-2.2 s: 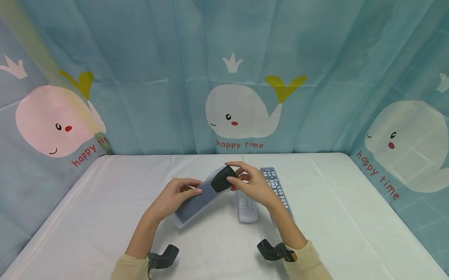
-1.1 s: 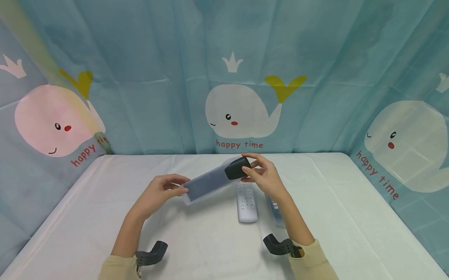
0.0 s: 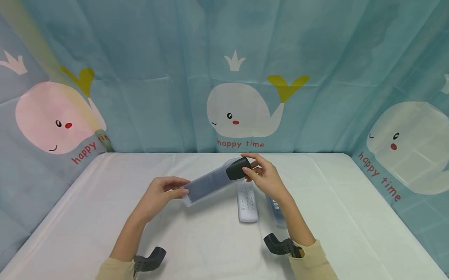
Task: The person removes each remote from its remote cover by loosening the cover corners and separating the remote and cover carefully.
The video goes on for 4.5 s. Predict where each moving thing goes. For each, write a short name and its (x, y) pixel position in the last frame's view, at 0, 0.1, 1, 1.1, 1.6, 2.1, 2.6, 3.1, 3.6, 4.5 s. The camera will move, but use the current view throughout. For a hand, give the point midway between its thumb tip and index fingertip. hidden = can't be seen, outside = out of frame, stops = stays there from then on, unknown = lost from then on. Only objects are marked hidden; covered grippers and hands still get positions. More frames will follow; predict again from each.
left hand: (184, 188) (184, 188) (178, 188) (178, 188) (177, 188) stops

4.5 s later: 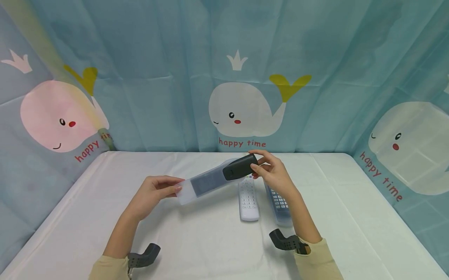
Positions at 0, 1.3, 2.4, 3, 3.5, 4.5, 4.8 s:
black remote control: (224, 175) (227, 174) (230, 172) (231, 172) (233, 171) (236, 170) (238, 169)
right hand: (247, 160) (249, 158) (252, 158) (254, 157) (256, 156) (260, 156) (261, 155)

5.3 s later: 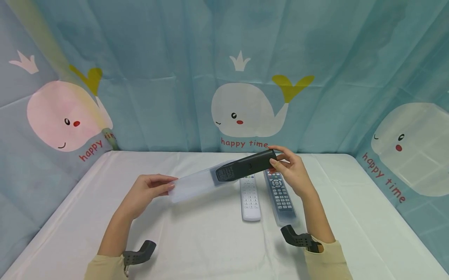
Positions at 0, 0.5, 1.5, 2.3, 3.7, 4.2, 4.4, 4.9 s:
black remote control: (243, 167) (242, 168) (235, 172) (240, 168) (247, 166) stops
translucent silicone remote cover: (202, 183) (202, 188) (197, 196) (194, 194) (181, 189) (180, 189) stops
left hand: (170, 184) (181, 189) (193, 189) (188, 187) (173, 182) (171, 181) stops
right hand: (266, 155) (264, 155) (255, 155) (262, 152) (271, 151) (267, 150) (266, 149) (262, 150)

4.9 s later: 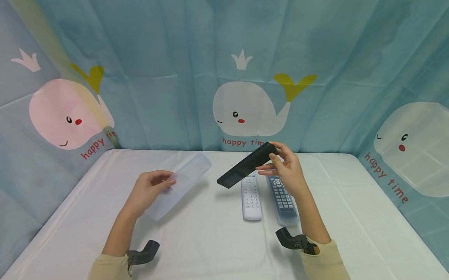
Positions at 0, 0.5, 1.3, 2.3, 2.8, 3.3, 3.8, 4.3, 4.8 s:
black remote control: (246, 165) (242, 167) (239, 169) (234, 169) (231, 168) (231, 171) (227, 175) (222, 182) (218, 189)
translucent silicone remote cover: (178, 187) (173, 188) (162, 191) (151, 195) (144, 197) (135, 200) (129, 202) (123, 203) (119, 204)
left hand: (169, 180) (164, 181) (153, 183) (140, 188) (132, 191) (126, 193) unknown
right hand: (264, 149) (254, 154) (245, 162) (238, 166) (232, 172) (232, 174) (228, 180) (222, 190) (218, 197)

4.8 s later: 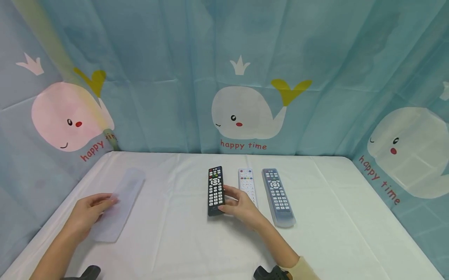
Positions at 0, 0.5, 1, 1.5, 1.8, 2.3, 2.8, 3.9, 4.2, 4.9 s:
left hand: (107, 199) (106, 199) (105, 200) (103, 199) (101, 199) (102, 194) (114, 189) (146, 177) (157, 175) (185, 171)
right hand: (216, 198) (216, 201) (215, 203) (215, 205) (216, 205) (217, 201) (219, 196) (237, 182) (242, 179) (251, 176)

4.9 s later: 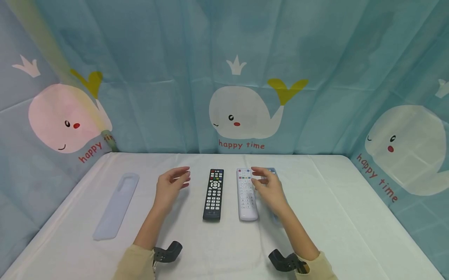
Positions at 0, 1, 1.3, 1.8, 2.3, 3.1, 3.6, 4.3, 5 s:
white remote in a clear cover: (246, 194) (246, 194) (246, 194) (246, 194) (247, 193) (249, 192) (249, 190) (249, 188) (250, 184)
left hand: (183, 171) (216, 173) (224, 174) (233, 180) (237, 186) (237, 188) (237, 186) (237, 181) (238, 176)
right hand: (249, 175) (252, 175) (251, 177) (250, 181) (248, 185) (249, 186) (251, 182) (251, 179) (254, 174)

